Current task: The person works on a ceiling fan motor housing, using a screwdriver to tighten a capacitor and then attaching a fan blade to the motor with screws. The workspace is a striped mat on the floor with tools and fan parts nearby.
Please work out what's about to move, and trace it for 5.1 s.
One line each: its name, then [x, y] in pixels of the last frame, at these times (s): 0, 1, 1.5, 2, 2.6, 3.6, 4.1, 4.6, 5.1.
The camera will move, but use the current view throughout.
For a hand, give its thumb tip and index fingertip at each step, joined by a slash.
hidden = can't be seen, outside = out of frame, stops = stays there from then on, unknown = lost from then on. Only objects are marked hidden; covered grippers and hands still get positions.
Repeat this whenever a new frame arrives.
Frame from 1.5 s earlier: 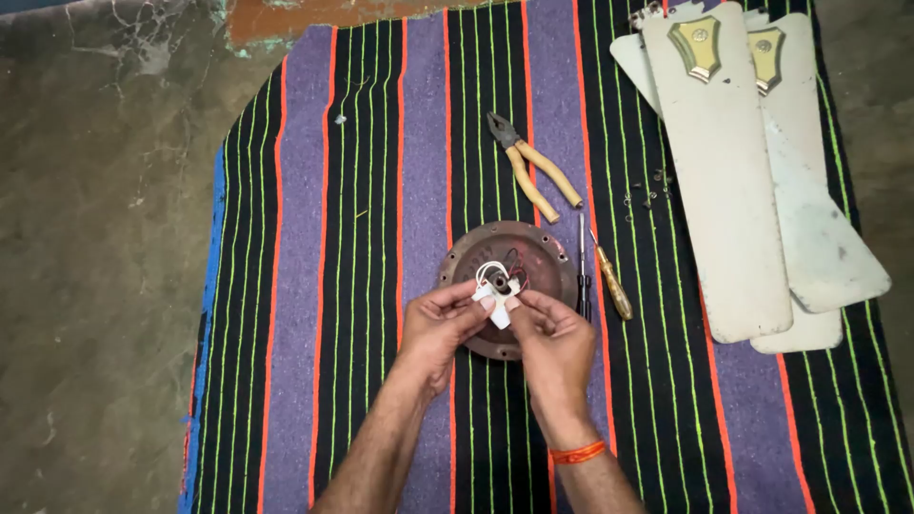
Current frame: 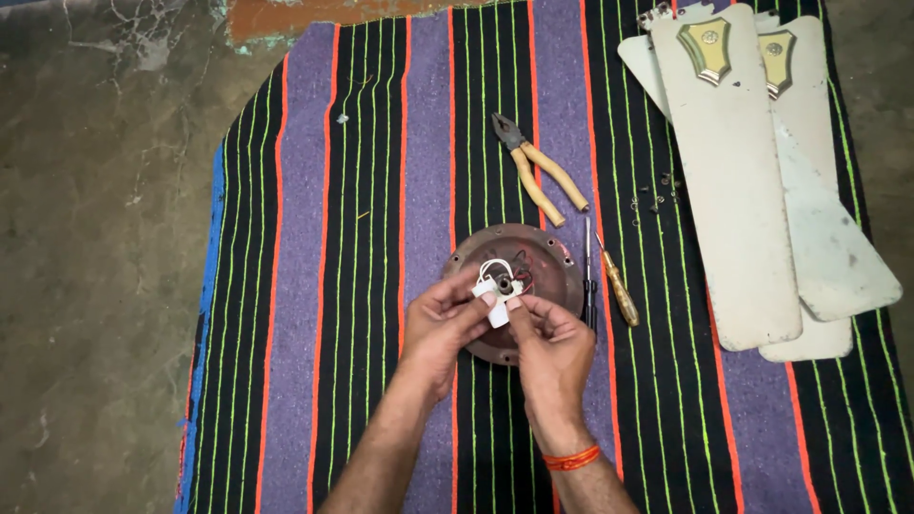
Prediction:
yellow-handled screwdriver: [615, 283] [615, 283] [615, 283] [615, 283] [615, 283] [615, 283] [605, 271] [579, 328] [563, 331]
left hand: [490, 298]/[481, 268] [510, 307]/[506, 283] [507, 301]/[508, 281] [502, 280]/[504, 290] stops
right hand: [514, 304]/[512, 296] [512, 302]/[508, 294] [513, 298]/[511, 294] [518, 299]/[521, 289] [516, 299]/[520, 288] [524, 297]/[524, 288] [597, 300]/[616, 265] [594, 341]/[582, 321] [561, 334]/[565, 319]

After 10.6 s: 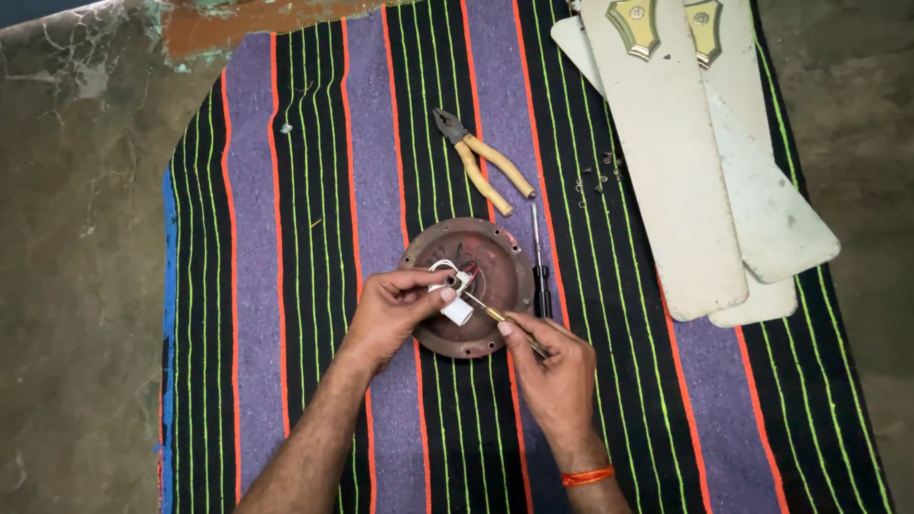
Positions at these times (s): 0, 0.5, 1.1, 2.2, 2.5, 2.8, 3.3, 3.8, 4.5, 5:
yellow-handled screwdriver: [503, 320] [504, 329] [501, 331] [493, 324] [493, 322] [488, 320] [503, 326] [488, 306] stops
left hand: [450, 296]/[451, 276] [450, 304]/[457, 284] [453, 296]/[458, 296] [451, 289]/[449, 298] [451, 287]/[451, 298] [452, 288]/[452, 300] [444, 286]/[451, 280] [439, 294]/[433, 260] [439, 286]/[438, 255] [448, 289]/[443, 285]
right hand: [503, 325]/[506, 310] [499, 333]/[503, 321] [492, 335]/[497, 324] [501, 322]/[496, 310] [498, 327]/[495, 315] [492, 326]/[489, 310] [486, 337]/[488, 318] [462, 315]/[476, 289] stops

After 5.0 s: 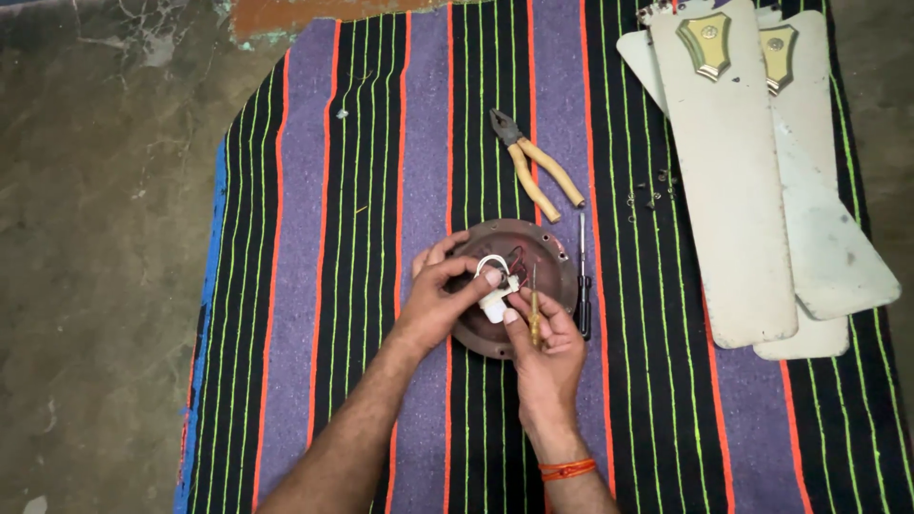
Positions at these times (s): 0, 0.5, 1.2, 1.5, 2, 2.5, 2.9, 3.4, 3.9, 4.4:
yellow-handled screwdriver: [534, 311] [539, 299] [549, 288] stops
left hand: [496, 283]/[490, 278] [499, 266]/[489, 271] [503, 266]/[496, 270] [503, 264]/[499, 271] [508, 279]/[503, 253] [500, 279]/[501, 267] [502, 288]/[500, 280] [483, 319]/[512, 269] [490, 307]/[530, 276] [486, 317]/[526, 278]
right hand: [509, 314]/[524, 287] [514, 299]/[527, 277] [516, 290]/[534, 272] [514, 291]/[533, 274] [516, 288]/[534, 273] [519, 291]/[537, 270] [518, 291]/[537, 265] [519, 293]/[537, 267] [518, 290]/[535, 271] [552, 282]/[538, 273]

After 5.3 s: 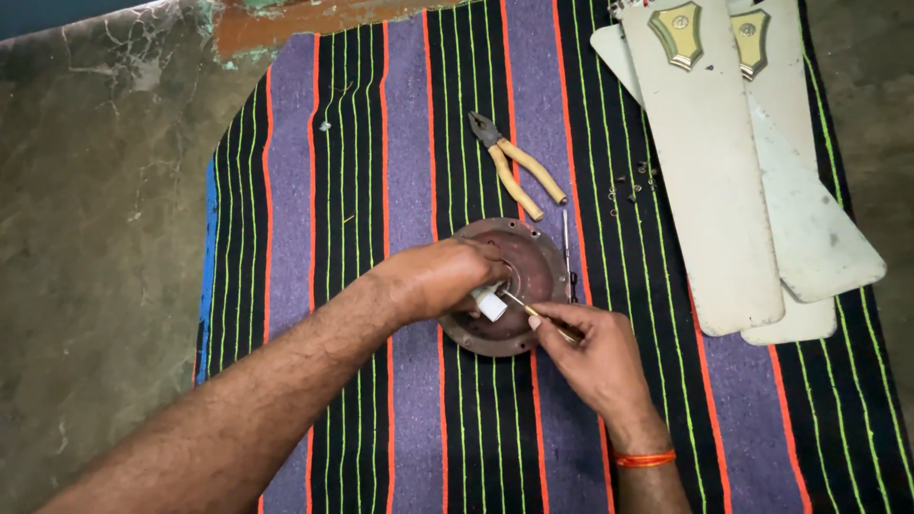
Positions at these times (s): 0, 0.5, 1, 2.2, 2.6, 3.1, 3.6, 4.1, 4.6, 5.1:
yellow-handled screwdriver: [544, 318] [541, 317] [540, 317] [538, 315] [545, 317] [538, 310] [519, 318] [542, 310] [543, 317] [536, 317]
left hand: [470, 318]/[504, 284] [474, 318]/[504, 283] [474, 320]/[504, 284] [473, 322]/[501, 291] [476, 318]/[506, 288] [476, 315]/[503, 292] [480, 318]/[495, 305] [439, 251]/[454, 237] [446, 250]/[447, 239] [445, 249]/[448, 243]
right hand: [536, 324]/[534, 309] [537, 319]/[530, 308] [538, 319]/[531, 310] [530, 318]/[527, 307] [523, 325]/[534, 295] [545, 306]/[544, 297] [501, 331]/[511, 313] [542, 322]/[542, 302] [535, 318]/[535, 304] [530, 318]/[530, 302]

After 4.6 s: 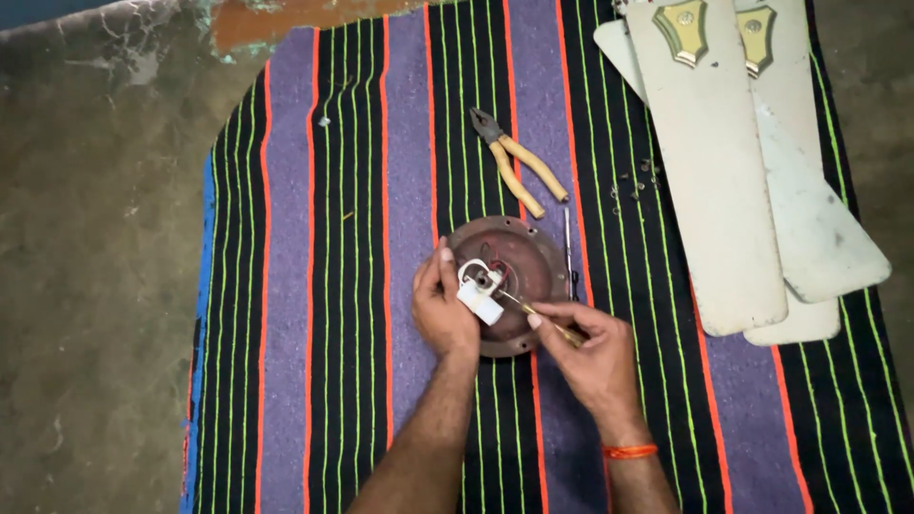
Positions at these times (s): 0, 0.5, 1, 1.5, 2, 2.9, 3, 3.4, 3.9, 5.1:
yellow-handled screwdriver: [543, 318] [536, 318] [534, 317] [534, 311] [541, 307] [544, 300] [536, 306] [532, 305] [525, 314] [525, 320]
left hand: [445, 251]/[445, 239] [443, 250]/[447, 243] [444, 248]/[445, 242] [450, 249]/[452, 238] [466, 241]/[469, 229] [489, 240]/[497, 221] [455, 222]/[476, 214] [492, 271]/[510, 266] [485, 269]/[509, 273] [491, 271]/[511, 276]

